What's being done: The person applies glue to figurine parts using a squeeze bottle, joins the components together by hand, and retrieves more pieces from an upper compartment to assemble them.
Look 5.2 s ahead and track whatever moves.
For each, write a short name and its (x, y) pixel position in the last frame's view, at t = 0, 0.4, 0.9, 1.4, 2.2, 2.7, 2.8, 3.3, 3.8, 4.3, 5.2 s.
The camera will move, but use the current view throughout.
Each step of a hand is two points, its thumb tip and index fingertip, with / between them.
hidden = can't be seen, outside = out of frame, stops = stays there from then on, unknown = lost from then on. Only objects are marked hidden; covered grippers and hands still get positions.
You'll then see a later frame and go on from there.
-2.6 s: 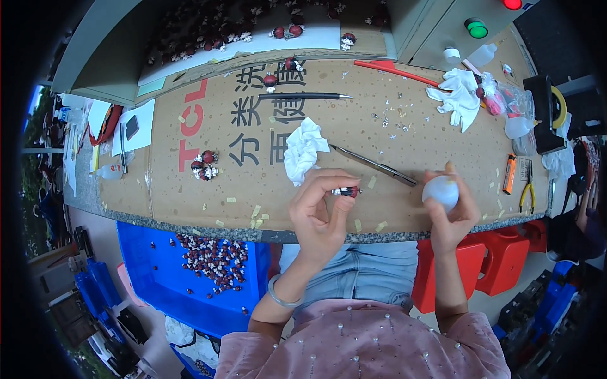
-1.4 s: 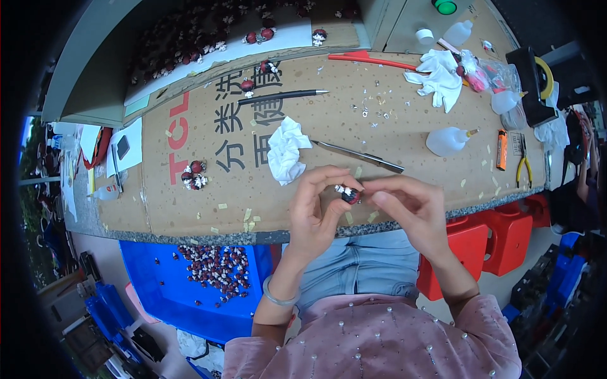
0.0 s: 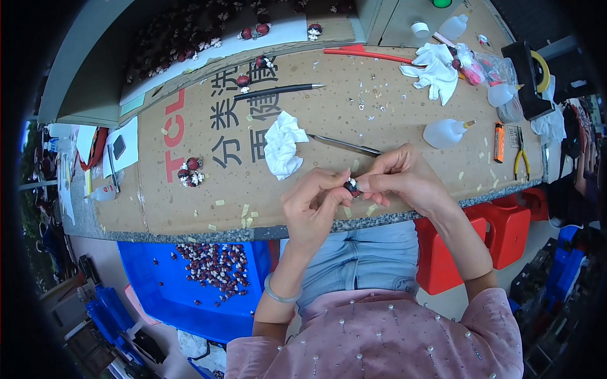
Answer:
right hand: (364, 182)/(364, 188) (362, 184)/(365, 191) (361, 179)/(364, 188) (359, 175)/(364, 186) (359, 175)/(364, 186) (363, 184)/(364, 190) (362, 183)/(364, 190) (360, 179)/(365, 190) (360, 180)/(365, 190) (362, 185)/(366, 190) (361, 183)/(351, 167)

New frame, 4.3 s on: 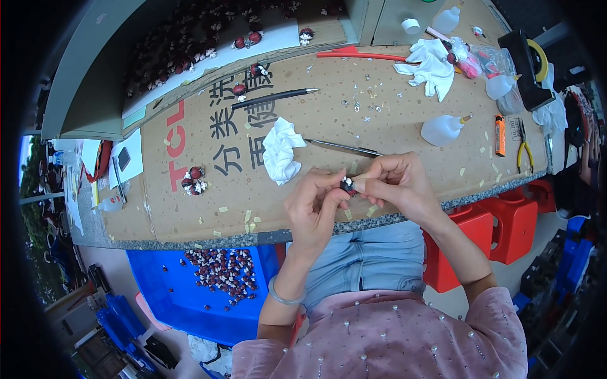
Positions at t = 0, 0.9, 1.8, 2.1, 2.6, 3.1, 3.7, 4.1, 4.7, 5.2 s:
small dark red and white figurine: (347, 186) (341, 183) (344, 193) (343, 194) (346, 188) (343, 190) (331, 184) (216, 172) (202, 169) (202, 169)
left hand: (342, 188)/(342, 175) (343, 187)/(327, 180) (359, 193)/(344, 169) (357, 193)/(342, 171) (321, 189)/(339, 166) (349, 197)/(346, 177) (335, 191)/(331, 173) (221, 177)/(213, 168) (231, 14)/(233, 4) (201, 20)/(206, 16)
right hand: (361, 186)/(365, 192) (359, 185)/(348, 169) (352, 191)/(347, 181) (351, 190)/(346, 182) (352, 190)/(352, 161) (358, 195)/(360, 152) (364, 191)/(371, 145) (372, 188)/(378, 142) (377, 183)/(384, 147) (389, 189)/(397, 163)

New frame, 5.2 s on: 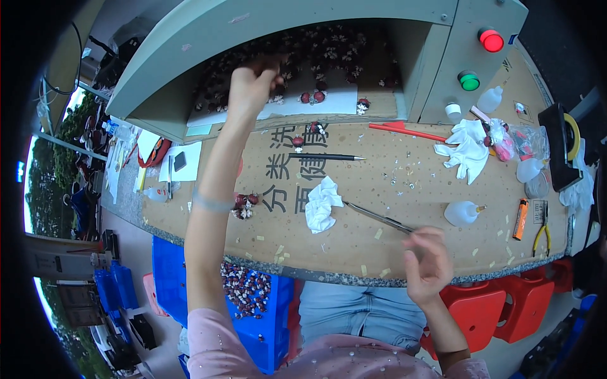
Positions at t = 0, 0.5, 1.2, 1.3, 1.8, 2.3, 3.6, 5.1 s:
translucent glue squeeze bottle with yellow nozzle: (462, 213) (463, 213) (441, 242) (427, 248) (419, 259) (412, 261) (409, 261) (437, 252)
left hand: (275, 67)/(280, 63) (352, 229)/(365, 214) (371, 245)/(370, 224) (372, 241)/(371, 220) (362, 236)/(365, 222) (364, 236)/(369, 222) (365, 236)/(368, 225) (359, 238)/(363, 229)
right hand: (405, 257)/(415, 238) (450, 219)/(476, 193) (431, 249)/(461, 215) (419, 256)/(445, 226) (406, 263)/(428, 244) (404, 264)/(418, 245) (402, 263)/(415, 245) (422, 258)/(436, 233)

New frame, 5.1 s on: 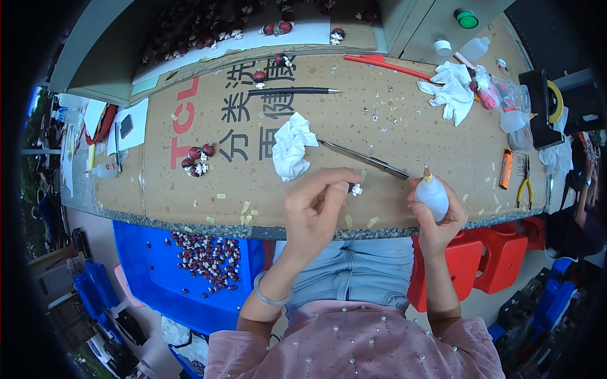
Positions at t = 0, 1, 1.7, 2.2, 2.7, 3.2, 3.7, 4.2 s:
translucent glue squeeze bottle with yellow nozzle: (432, 196) (412, 213) (406, 211) (406, 211) (405, 211) (436, 201) (461, 191) (461, 171)
small dark red and white figurine: (355, 189) (353, 177) (352, 178) (353, 179) (351, 180) (349, 193) (278, 177) (215, 155)
left hand: (341, 183)/(345, 172) (350, 186)/(355, 163) (351, 188)/(353, 165) (351, 187)/(355, 166) (349, 186)/(353, 170) (347, 193)/(351, 183) (278, 188)/(278, 172) (226, 61)/(232, 42)
right hand: (412, 204)/(426, 176) (394, 217)/(416, 193) (389, 218)/(408, 191) (390, 217)/(409, 192) (389, 218)/(408, 192) (420, 211)/(435, 180) (450, 197)/(462, 165) (452, 171)/(462, 150)

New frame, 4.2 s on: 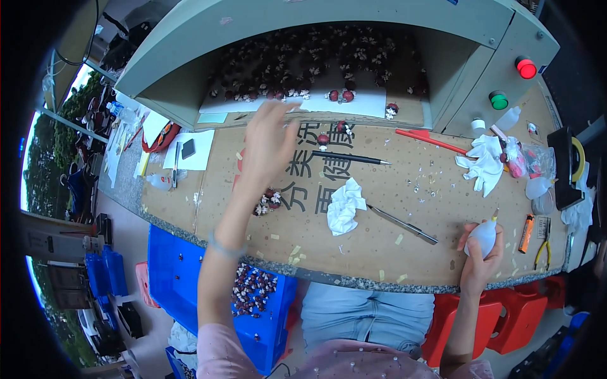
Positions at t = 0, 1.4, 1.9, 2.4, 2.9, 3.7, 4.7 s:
translucent glue squeeze bottle with yellow nozzle: (482, 238) (448, 245) (432, 260) (428, 267) stops
left hand: (292, 123)/(298, 106) (376, 241)/(384, 221) (380, 241)/(386, 222) stops
right hand: (474, 238)/(485, 219) (430, 248)/(439, 228) (419, 268)/(440, 249) (412, 274)/(435, 256) stops

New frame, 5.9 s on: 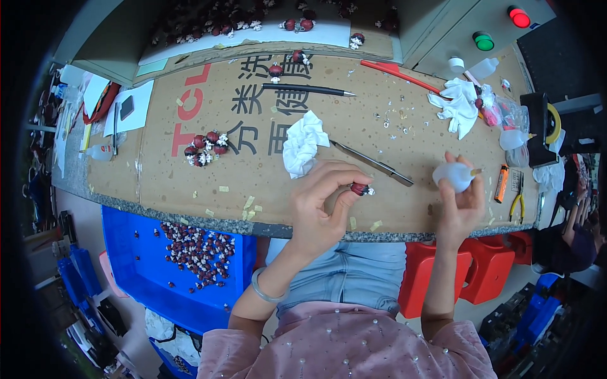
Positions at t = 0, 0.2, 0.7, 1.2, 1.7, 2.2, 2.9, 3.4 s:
small dark red and white figurine: (361, 189) (363, 192) (380, 218) (374, 198) (372, 198) (369, 198) (368, 193) (367, 193)
left hand: (356, 190)/(362, 180) (360, 195)/(361, 166) (388, 208)/(392, 176) (370, 201)/(368, 188) (362, 200)/(367, 195) (354, 195)/(364, 191) (353, 193)/(363, 191) (358, 193)/(363, 191)
right hand: (442, 179)/(460, 160) (442, 172)/(462, 150) (380, 234)/(388, 200) (383, 210)/(386, 195) (385, 200)/(388, 205) (382, 197)/(384, 202) (379, 196)/(381, 201) (378, 192)/(380, 200)

